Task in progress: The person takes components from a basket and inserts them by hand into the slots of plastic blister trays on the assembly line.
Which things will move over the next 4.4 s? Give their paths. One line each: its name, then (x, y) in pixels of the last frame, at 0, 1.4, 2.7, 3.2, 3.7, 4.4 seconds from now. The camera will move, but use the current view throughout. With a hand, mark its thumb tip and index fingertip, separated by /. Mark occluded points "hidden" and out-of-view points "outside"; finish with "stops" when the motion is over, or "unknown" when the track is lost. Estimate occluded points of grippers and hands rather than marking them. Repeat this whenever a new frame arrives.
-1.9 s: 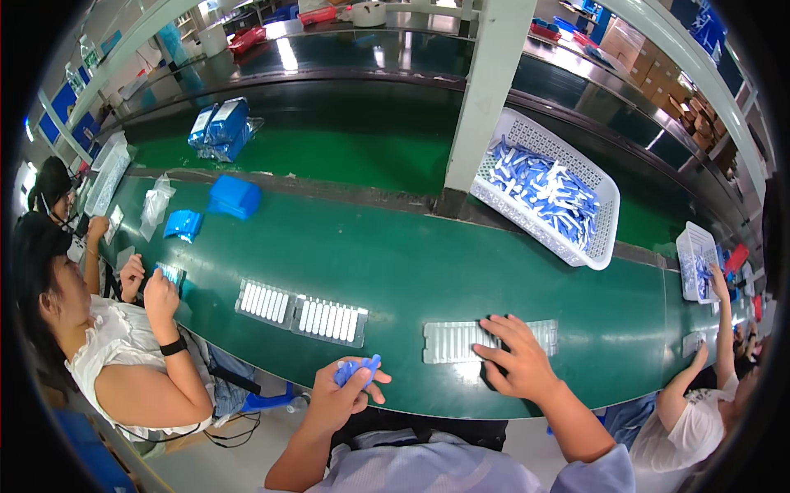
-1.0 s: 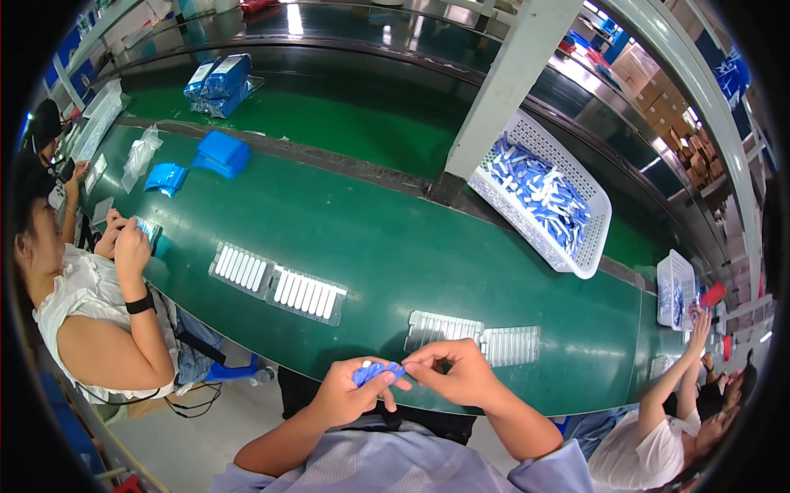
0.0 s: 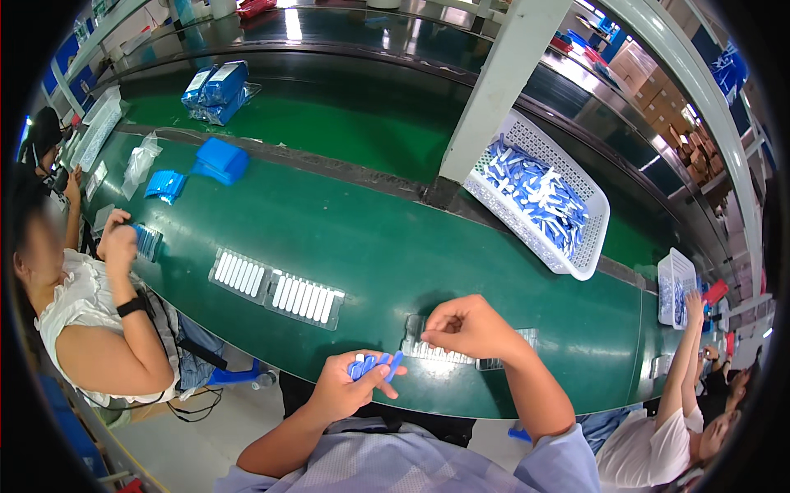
right hand: (432, 331)/(432, 333) (459, 314)/(460, 311) (425, 336)/(420, 304) (432, 338)/(432, 335) (430, 345)/(428, 307) (451, 337)/(451, 333)

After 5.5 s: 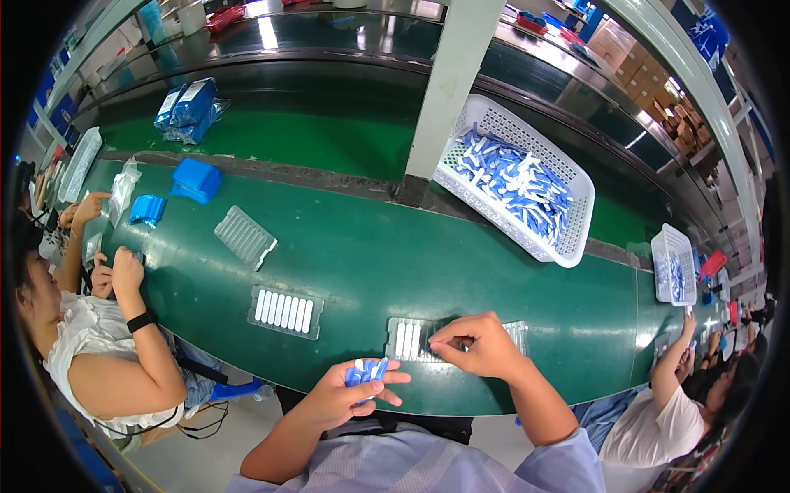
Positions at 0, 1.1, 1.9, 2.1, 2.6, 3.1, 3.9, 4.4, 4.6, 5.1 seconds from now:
bunch of blue and white components: (365, 372) (362, 376) (369, 378) (364, 377) (376, 380) (379, 381) (371, 376) stops
left hand: (383, 384)/(395, 366) (376, 383)/(390, 369) (388, 394)/(401, 371) (381, 394)/(397, 370) (395, 387)/(406, 366) (400, 385)/(409, 379) (391, 380)/(398, 376) (392, 378)/(398, 375) (394, 381)/(401, 376) (385, 382)/(397, 364)
right hand: (437, 342)/(440, 340) (434, 370)/(429, 351) (437, 341)/(431, 320) (437, 342)/(433, 307) (413, 385)/(410, 377) (418, 382)/(415, 370) (451, 368)/(447, 347) (457, 359)/(459, 349) (452, 369)/(452, 348) (460, 358)/(462, 348)

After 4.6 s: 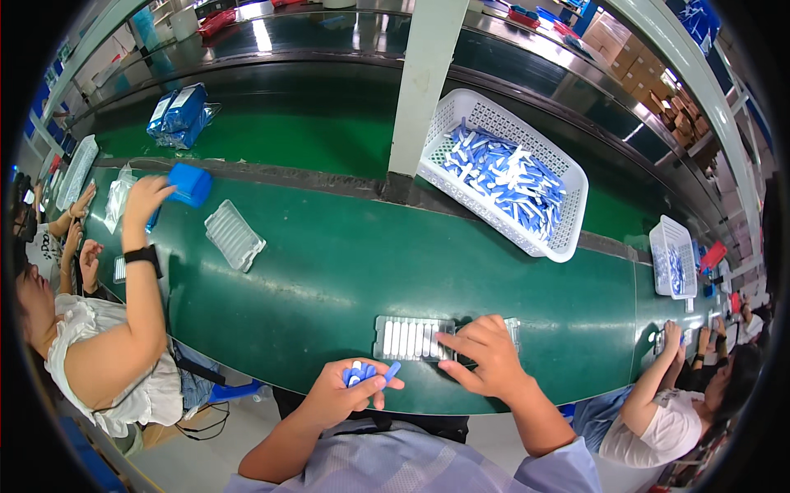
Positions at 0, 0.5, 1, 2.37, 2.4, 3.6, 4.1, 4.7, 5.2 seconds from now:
bunch of blue and white components: (363, 373) (358, 373) (386, 386) (436, 382) (436, 380) (404, 387) (400, 380) (391, 381) (391, 385)
left hand: (384, 379)/(392, 374) (375, 380)/(388, 362) (400, 396)/(417, 388) (435, 383)/(435, 353) (437, 382)/(436, 353) (421, 396)/(436, 385) (419, 391)/(434, 376) (400, 395)/(424, 371) (405, 396)/(424, 376)
right hand: (443, 367)/(442, 346) (451, 356)/(453, 346) (413, 384)/(414, 372) (496, 345)/(496, 346) (498, 345)/(498, 346) (448, 383)/(453, 363) (466, 374)/(474, 358) (448, 414)/(449, 397) (496, 365)/(497, 364)

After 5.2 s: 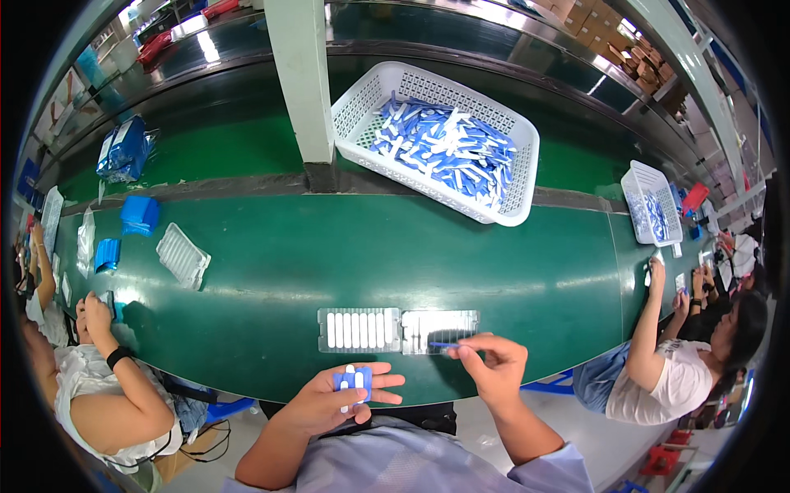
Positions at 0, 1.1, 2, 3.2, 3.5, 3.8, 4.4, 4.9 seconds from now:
bunch of blue and white components: (353, 382) (371, 397) (375, 387) (374, 393) (364, 394) (351, 391) (379, 398) (363, 393)
left hand: (367, 393)/(387, 369) (382, 402)/(406, 389) (387, 390)/(405, 381) (385, 394)/(409, 378) (377, 399)/(404, 386) (361, 395)/(389, 379) (394, 401)/(417, 389) (377, 396)/(402, 381)
right hand: (460, 349)/(460, 348) (414, 379)/(418, 365) (443, 356)/(442, 335) (421, 387)/(424, 361) (461, 348)/(466, 344) (456, 367)/(463, 353) (421, 378)/(421, 362) (456, 365)/(460, 342)

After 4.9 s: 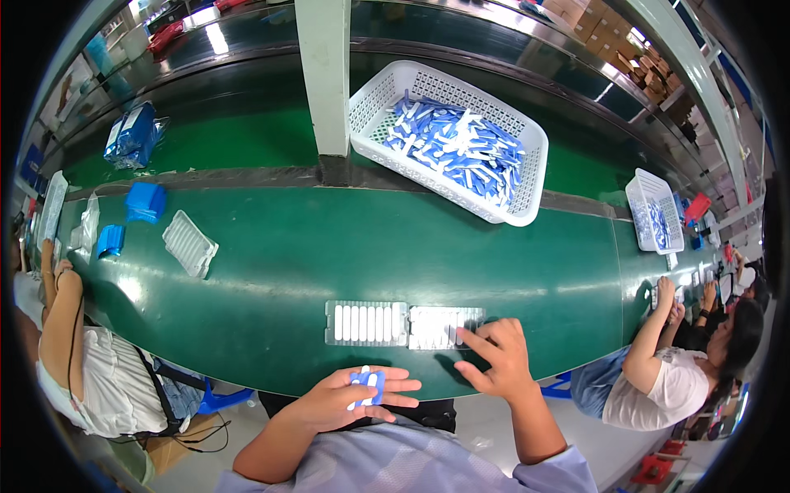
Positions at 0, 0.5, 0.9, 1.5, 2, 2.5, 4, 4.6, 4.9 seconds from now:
bunch of blue and white components: (367, 386) (379, 391) (373, 385) (389, 381) (437, 360) (465, 368) (337, 398) (328, 420) (300, 431)
clear plastic blister tray: (367, 323) (367, 323) (367, 323) (367, 323) (367, 323) (367, 323) (278, 311) (184, 313) (184, 313)
clear plastic blister tray: (446, 327) (446, 327) (446, 327) (446, 327) (446, 327) (446, 327) (356, 312) (237, 308) (237, 308)
clear plastic blister tray: (190, 245) (190, 245) (190, 245) (190, 245) (190, 245) (190, 245) (190, 245) (191, 242) (258, 219)
clear plastic blister tray: (190, 243) (190, 243) (190, 243) (190, 243) (190, 243) (190, 243) (190, 243) (187, 241) (252, 218)
left hand: (382, 389)/(405, 375) (396, 401)/(420, 384) (388, 391)/(413, 375) (399, 387)/(414, 390) (426, 370)/(439, 342) (459, 376)/(466, 331) (348, 407)/(367, 403) (342, 434)/(353, 417) (312, 438)/(323, 422)
right hand: (460, 361)/(464, 337) (477, 346)/(480, 337) (477, 362)/(474, 344) (503, 337)/(507, 336) (475, 363)/(481, 341) (482, 363)/(482, 339) (389, 333)/(380, 295) (206, 270)/(204, 213) (282, 242)/(268, 180)

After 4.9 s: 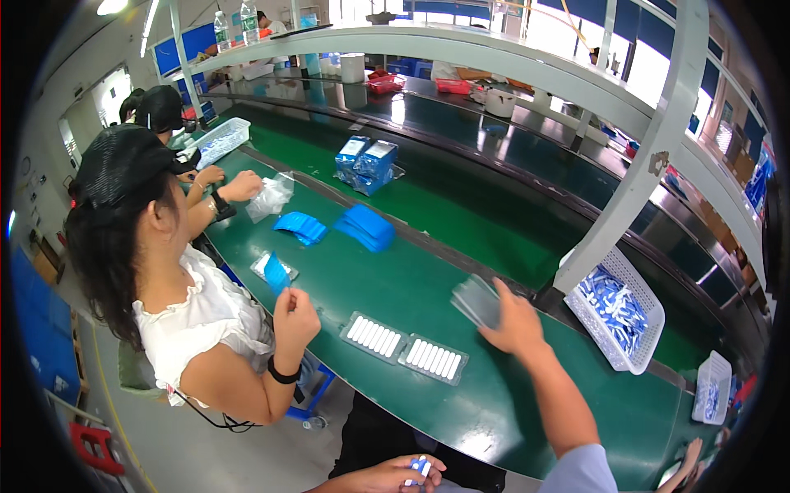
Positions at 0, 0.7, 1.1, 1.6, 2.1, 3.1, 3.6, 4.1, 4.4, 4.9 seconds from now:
bunch of blue and white components: (418, 470) (454, 428) (469, 390) (466, 394) (484, 417) (455, 437) stops
clear plastic blister tray: (478, 303) (519, 414) (513, 404) stops
clear plastic blister tray: (478, 301) (534, 418) (573, 418) (564, 431) (571, 413) stops
small blue and white component: hidden hidden hidden hidden hidden (523, 417) (524, 399) (497, 408) (519, 404) (504, 392)
left hand: (429, 478)/(444, 469) (464, 437)/(473, 418) (480, 397)/(485, 376) (469, 401)/(478, 380) (495, 426)/(506, 407) (467, 446)/(475, 437) (459, 440)/(467, 435) (456, 439)/(464, 429) (456, 441)/(464, 432) (459, 440)/(470, 428)
right hand: (489, 328)/(503, 281) (529, 440)/(559, 397) (562, 440)/(597, 402) (562, 456)/(578, 418) (546, 448)/(554, 430) (531, 428)/(529, 417) (532, 409)/(533, 404) (504, 427)/(509, 413) (526, 415)/(525, 408) (500, 419)/(511, 393)

